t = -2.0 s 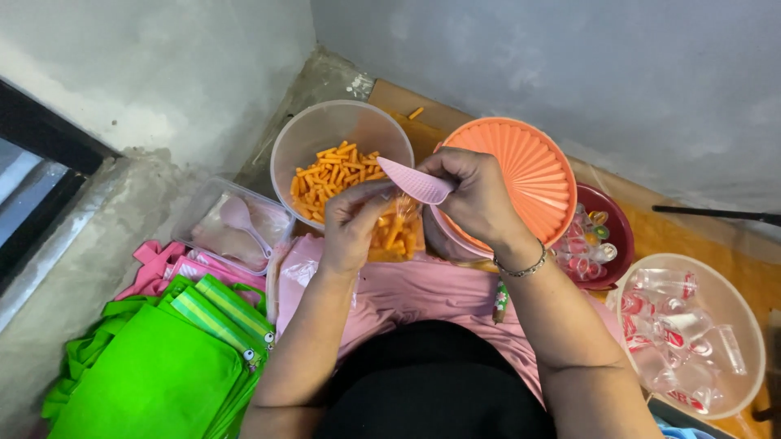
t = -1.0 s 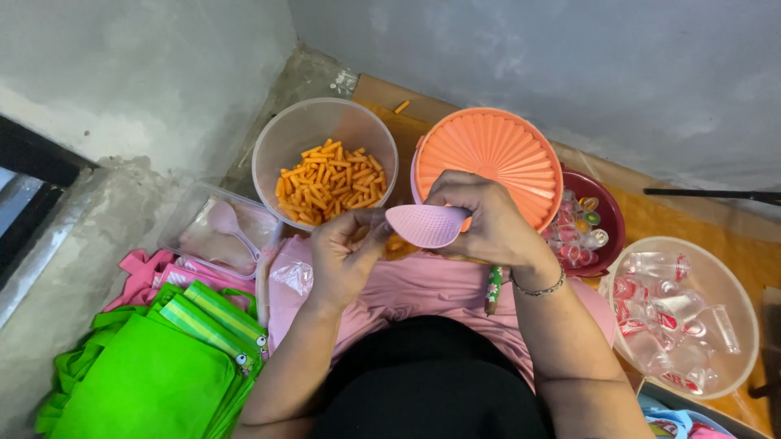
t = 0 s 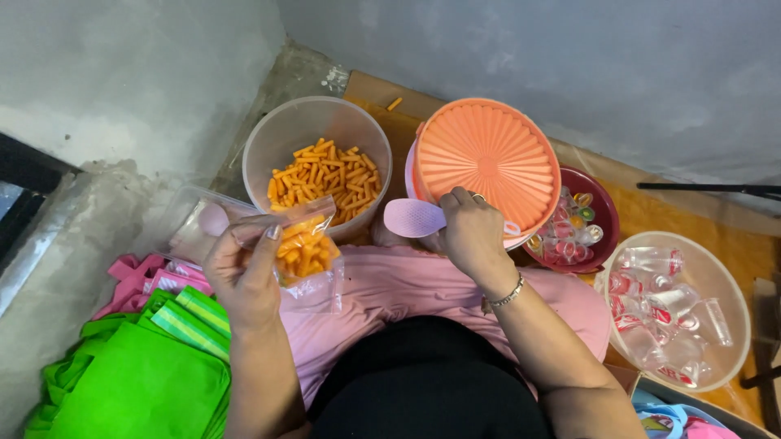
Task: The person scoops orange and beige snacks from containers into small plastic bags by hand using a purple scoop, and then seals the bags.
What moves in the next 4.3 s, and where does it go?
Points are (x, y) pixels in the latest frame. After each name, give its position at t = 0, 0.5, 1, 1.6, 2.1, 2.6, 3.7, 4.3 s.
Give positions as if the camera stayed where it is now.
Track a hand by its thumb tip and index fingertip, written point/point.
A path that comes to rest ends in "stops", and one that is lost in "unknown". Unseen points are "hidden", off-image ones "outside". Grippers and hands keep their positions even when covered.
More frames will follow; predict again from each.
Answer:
purple plastic scoop: (432, 219) (305, 249) (324, 244) (290, 178) (429, 141) (518, 164) (555, 179) (555, 179)
small plastic bag of orange snacks: (301, 248) (195, 301) (216, 289) (216, 291) (298, 255) (435, 205) (489, 224) (488, 227)
orange ribbed round lid: (487, 167) (312, 168) (315, 162) stops
left hand: (275, 232)/(273, 236) (143, 316)/(135, 319) (172, 294)/(164, 291) (177, 296)/(174, 292) (276, 233)/(272, 232) (427, 176)/(423, 174) (489, 216)/(488, 211) (482, 216)/(482, 213)
right hand: (445, 233)/(447, 214) (329, 232)/(322, 239) (346, 241)/(336, 227) (319, 171)/(313, 170) (421, 161)/(435, 122) (516, 165)/(516, 156) (501, 211)/(509, 212) (510, 217)/(516, 217)

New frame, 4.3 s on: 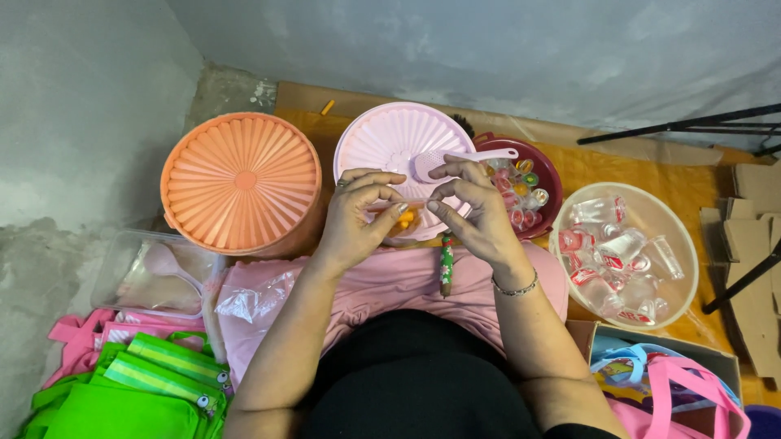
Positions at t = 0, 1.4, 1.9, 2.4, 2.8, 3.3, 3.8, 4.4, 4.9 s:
small plastic bag of orange snacks: (409, 217) (407, 222) (403, 220) (399, 219) (397, 222) (402, 215) (404, 213) (407, 217) (385, 217)
left hand: (401, 207)/(400, 204) (398, 213)/(396, 214) (380, 217)/(380, 211) (386, 213)/(383, 213) (389, 212)/(386, 213) (389, 201)/(383, 206) (381, 201)/(379, 203) (407, 210)/(399, 209) (370, 210)/(359, 208)
right hand: (427, 203)/(432, 201) (416, 210)/(418, 207) (419, 203)/(422, 199) (409, 211)/(410, 196) (402, 206)/(404, 204) (410, 198)/(417, 193) (429, 194)/(441, 192) (421, 202)/(431, 200) (416, 196)/(424, 196)

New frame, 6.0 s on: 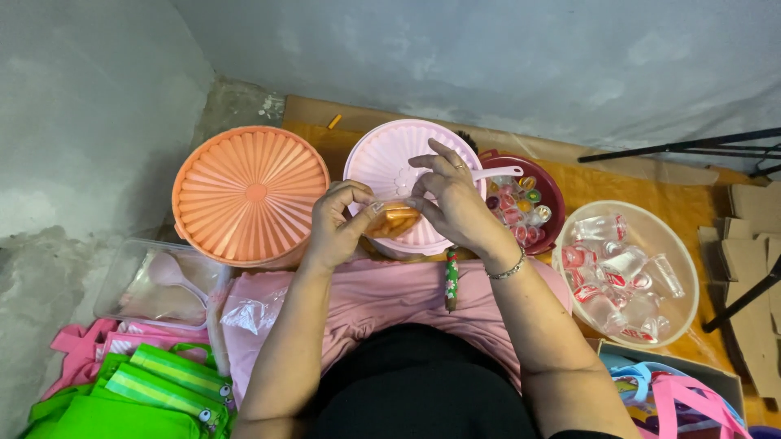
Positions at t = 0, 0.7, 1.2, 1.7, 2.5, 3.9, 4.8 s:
small plastic bag of orange snacks: (392, 218) (399, 219) (401, 224) (391, 219) (382, 217) (257, 204) (256, 205)
left hand: (379, 205)/(374, 207) (399, 210)/(397, 198) (393, 219)/(385, 217) (368, 222)/(359, 219) (370, 204)/(363, 203) (250, 204)/(178, 193) (277, 313)/(275, 299)
right hand: (405, 202)/(418, 199) (410, 205)/(418, 204) (413, 205)/(426, 205) (415, 204)/(429, 206) (419, 203)/(421, 189) (454, 203)/(444, 209) (428, 229)/(426, 219)

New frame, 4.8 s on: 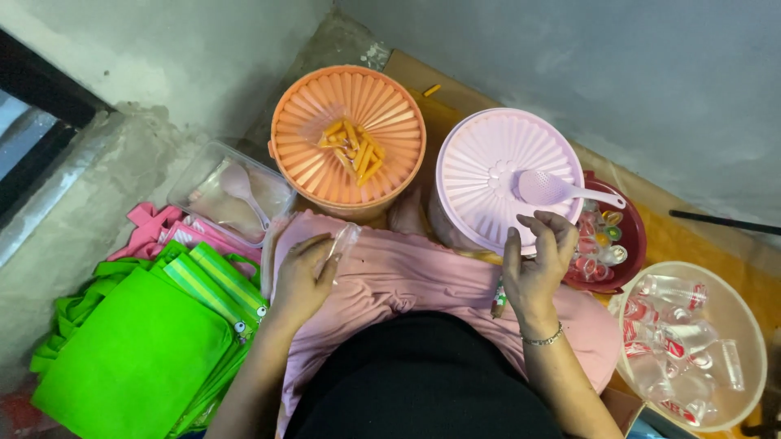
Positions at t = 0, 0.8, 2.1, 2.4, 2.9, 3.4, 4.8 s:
small clear zip bag: (332, 254) (498, 255) (484, 259) (482, 252) (483, 241) (504, 301) (492, 289)
left hand: (336, 257)/(338, 243) (440, 234)/(467, 223) (484, 291)/(478, 292) (489, 287)/(475, 287) (451, 257)/(461, 256) (466, 346)/(488, 251) (457, 316)/(469, 221)
right hand: (520, 228)/(524, 218) (524, 263)/(524, 265) (479, 278)/(481, 284) (482, 262)/(477, 272) (485, 267)/(485, 260) (488, 291)/(500, 299) (453, 278)/(465, 280)

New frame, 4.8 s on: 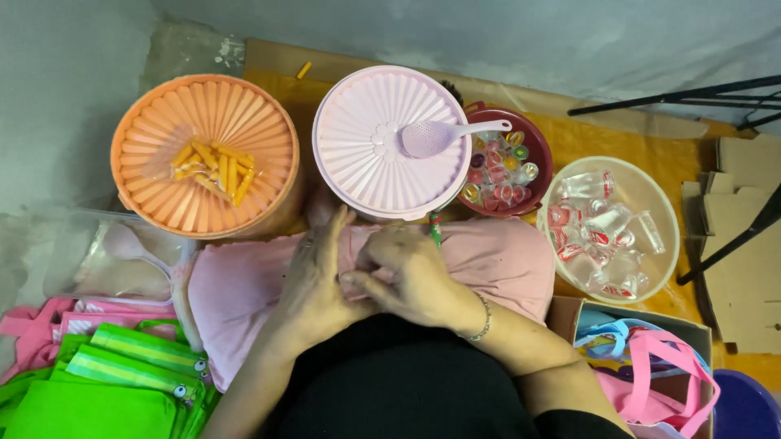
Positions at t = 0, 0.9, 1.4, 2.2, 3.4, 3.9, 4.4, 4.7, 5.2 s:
purple plastic scoop: (444, 134) (451, 129) (532, 131) (389, 223) (528, 198) (429, 139) (416, 147) (402, 154) (372, 170)
pale pink ribbed round lid: (392, 141) (392, 141) (392, 141) (391, 137) (575, 191) (556, 194) stops
small clear zip bag: (356, 283) (354, 237) (344, 209) (246, 254) (304, 250) (362, 253) (374, 260) (377, 262) (358, 249)
left hand: (376, 302)/(347, 207) (390, 258)/(360, 201) (386, 222)/(348, 171) (289, 262)/(247, 224) (341, 261)/(319, 233) (377, 265)/(360, 229) (379, 281)/(369, 244) (384, 282)/(373, 246) (374, 269)/(357, 229)
right hand: (343, 274)/(357, 270) (457, 150)/(468, 121) (540, 149)/(539, 155) (415, 232)/(408, 215) (524, 220)/(540, 210) (441, 146)/(441, 153) (403, 150)/(408, 157) (382, 186)/(384, 187) (380, 165)/(372, 161)

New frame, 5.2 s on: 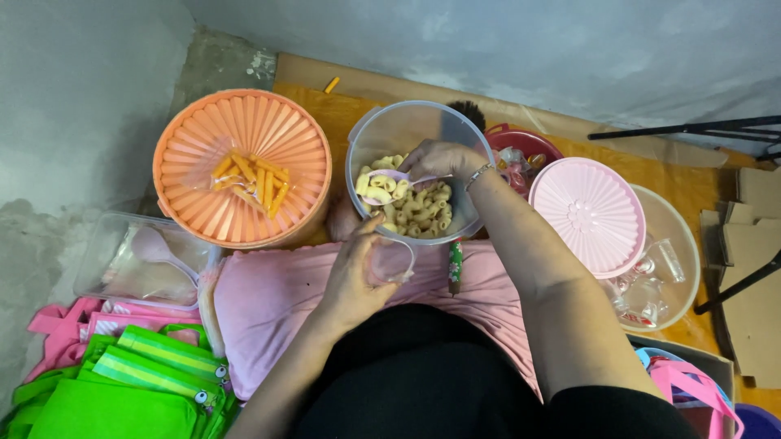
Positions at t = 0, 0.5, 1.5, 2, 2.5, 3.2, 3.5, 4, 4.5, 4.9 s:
purple plastic scoop: (400, 183) (443, 147) (443, 127) (424, 164) (415, 180) (471, 135) (470, 95) (449, 101) (427, 150) (452, 145)
small clear zip bag: (389, 261) (374, 196) (388, 158) (383, 167) (371, 157) (379, 141) (415, 149) (403, 141) (407, 176) (414, 189)
left hand: (404, 282)/(390, 241) (395, 216)/(368, 173) (411, 167)/(377, 140) (410, 179)/(373, 149) (405, 163)/(366, 143) (405, 158)/(369, 126) (436, 162)/(404, 128) (429, 152)/(395, 122) (443, 174)/(429, 144) (403, 189)/(396, 169)
right hand: (409, 179)/(400, 174) (455, 136)/(442, 131) (450, 123)/(449, 128) (405, 158)/(406, 163) (417, 192)/(416, 192) (491, 126)/(471, 131) (491, 91)/(475, 101) (461, 124)/(455, 97) (428, 167)/(426, 150) (440, 157)/(437, 140)

